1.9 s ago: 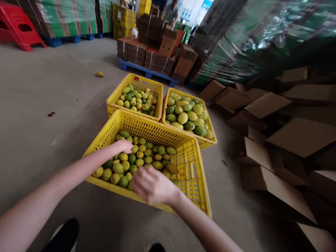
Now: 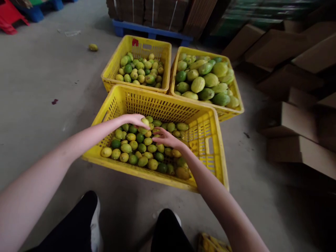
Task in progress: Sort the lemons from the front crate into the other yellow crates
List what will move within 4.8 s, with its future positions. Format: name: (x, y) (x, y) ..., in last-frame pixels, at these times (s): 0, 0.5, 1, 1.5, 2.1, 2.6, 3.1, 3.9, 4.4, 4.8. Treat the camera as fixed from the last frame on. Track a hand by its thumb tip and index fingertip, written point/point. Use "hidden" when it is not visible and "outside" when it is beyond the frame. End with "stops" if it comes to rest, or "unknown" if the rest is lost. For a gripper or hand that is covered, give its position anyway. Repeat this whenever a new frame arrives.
yellow-green lemon: (145, 122) (168, 134) (167, 133) (176, 123) (174, 125) (163, 121) (161, 129) (170, 130) (171, 138) (169, 142)
plump yellow lemon: hidden hidden hidden (147, 111) (141, 122) (150, 122) (142, 115) (136, 123) (134, 128) (137, 134)
left hand: (148, 131)/(146, 126) (131, 138)/(132, 137) (127, 141)/(134, 137) (148, 98)/(155, 112) (142, 118)/(146, 119) (154, 132)/(152, 117) (138, 112)/(147, 108) (136, 110)/(144, 114) (144, 114)/(146, 127) (148, 122)/(149, 137)
right hand: (152, 138)/(151, 129) (166, 126)/(166, 128) (170, 128)/(171, 129) (180, 117)/(177, 120) (181, 119)/(166, 123) (161, 122)/(159, 123) (165, 121)/(160, 123) (174, 119)/(167, 121) (169, 127)/(165, 129) (165, 130)/(161, 135)

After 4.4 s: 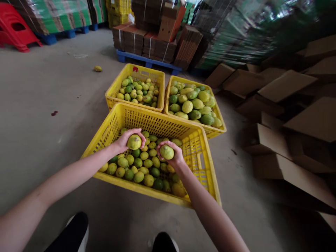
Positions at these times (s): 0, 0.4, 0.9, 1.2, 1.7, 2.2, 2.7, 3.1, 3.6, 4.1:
yellow-green lemon: (167, 152) (166, 155) (163, 140) (168, 142) (219, 54) (175, 120) (175, 125) (171, 125) (168, 124) (149, 148)
plump yellow lemon: (134, 142) (137, 147) (130, 130) (127, 127) (163, 40) (145, 114) (151, 120) (147, 119) (146, 119) (133, 148)
left hand: (143, 129)/(145, 141) (147, 137)/(148, 150) (126, 124)/(133, 123) (127, 121)/(134, 118) (155, 27)/outside (142, 105)/(144, 94) (145, 108)/(147, 96) (142, 107)/(145, 93) (141, 109)/(146, 100) (128, 143)/(132, 136)
right hand: (165, 142)/(161, 144) (161, 144)/(158, 149) (169, 140)/(165, 134) (172, 139)/(166, 134) (238, 37)/(244, 16) (183, 116)/(184, 107) (181, 114)/(183, 109) (180, 114)/(178, 111) (178, 112)/(172, 110) (147, 118)/(151, 124)

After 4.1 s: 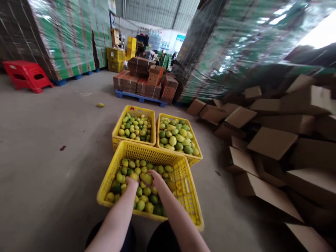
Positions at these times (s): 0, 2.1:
left hand: (130, 173)/(133, 167) (179, 119)/(176, 117)
right hand: (145, 155)/(148, 160) (182, 174)/(179, 171)

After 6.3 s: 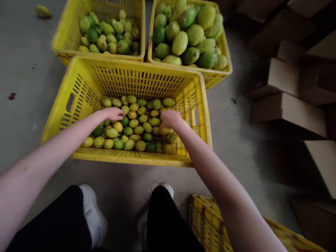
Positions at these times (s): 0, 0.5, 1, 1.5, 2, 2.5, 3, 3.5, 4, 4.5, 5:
large bumpy pale green lemon: hidden hidden (122, 105) (107, 95) (110, 98) (111, 97) (126, 92) (124, 93) (123, 93) (106, 85) (107, 85)
small yellow-green lemon: hidden hidden hidden hidden hidden (143, 110) (143, 93) (140, 94) (143, 92) (151, 90) (153, 90)
left hand: (122, 118)/(124, 118) (123, 108)/(125, 109) (123, 110)/(128, 111) (118, 105)/(117, 97) (114, 105)/(116, 98) (116, 107)/(116, 93) (131, 105)/(129, 88) (129, 106)/(127, 85) (129, 106)/(126, 86) (105, 76)/(112, 78) (105, 74)/(112, 79)
right hand: (160, 128)/(161, 122) (163, 139)/(165, 133) (126, 94)/(130, 100) (146, 120)/(146, 116) (142, 122)/(141, 115) (143, 113)/(145, 107) (138, 95)/(143, 90) (132, 100)/(139, 88) (135, 99)/(142, 86) (153, 88)/(154, 88) (156, 87)/(154, 90)

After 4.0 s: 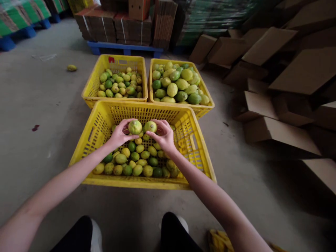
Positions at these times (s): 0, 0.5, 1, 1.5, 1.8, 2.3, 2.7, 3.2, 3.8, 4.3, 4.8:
large bumpy pale green lemon: (135, 127) (122, 122) (122, 121) (120, 123) (120, 124) (134, 130) (130, 129) (127, 127) (149, 132) (148, 131) (152, 127)
small yellow-green lemon: (150, 127) (156, 125) (156, 124) (153, 131) (154, 133) (151, 132) (145, 133) (140, 132) (136, 131) (135, 127) (125, 125)
left hand: (140, 138)/(136, 122) (122, 116)/(126, 116) (121, 115)/(126, 117) (122, 117)/(125, 119) (121, 116)/(126, 119) (138, 141)/(136, 126) (135, 136)/(134, 119) (124, 119)/(131, 122) (141, 135)/(140, 128) (140, 135)/(138, 122) (123, 116)/(129, 118)
right hand: (145, 133)/(149, 123) (158, 125)/(158, 123) (159, 122)/(157, 123) (156, 128)/(149, 126) (158, 128)/(150, 127) (154, 130)/(149, 127) (147, 135)/(148, 127) (142, 128)/(143, 128) (148, 129)/(145, 126) (140, 136)/(148, 125) (157, 120)/(147, 123)

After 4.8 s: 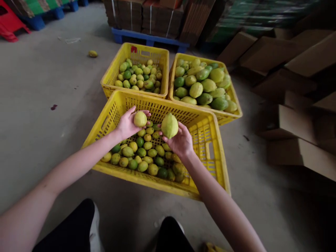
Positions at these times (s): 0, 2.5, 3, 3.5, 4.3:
large yellow plastic crate: (159, 145) (150, 147) (148, 145) (143, 146) (135, 148)
oval greenish lemon: hidden (173, 133) (157, 143) (158, 147) (177, 72)
left hand: (140, 109)/(146, 112) (112, 104)/(110, 104) (116, 110)/(114, 107) unknown
right hand: (177, 120)/(165, 121) (172, 126)/(171, 130) (153, 141)/(157, 141) (155, 142)/(155, 144) (175, 75)/(177, 75)

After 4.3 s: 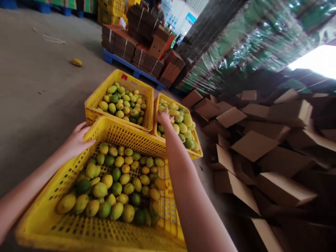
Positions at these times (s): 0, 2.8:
large yellow plastic crate: (113, 188) (131, 180)
left hand: (95, 139)/(94, 127) (121, 158)/(131, 161)
right hand: (161, 112)/(162, 111) (150, 161)/(151, 164)

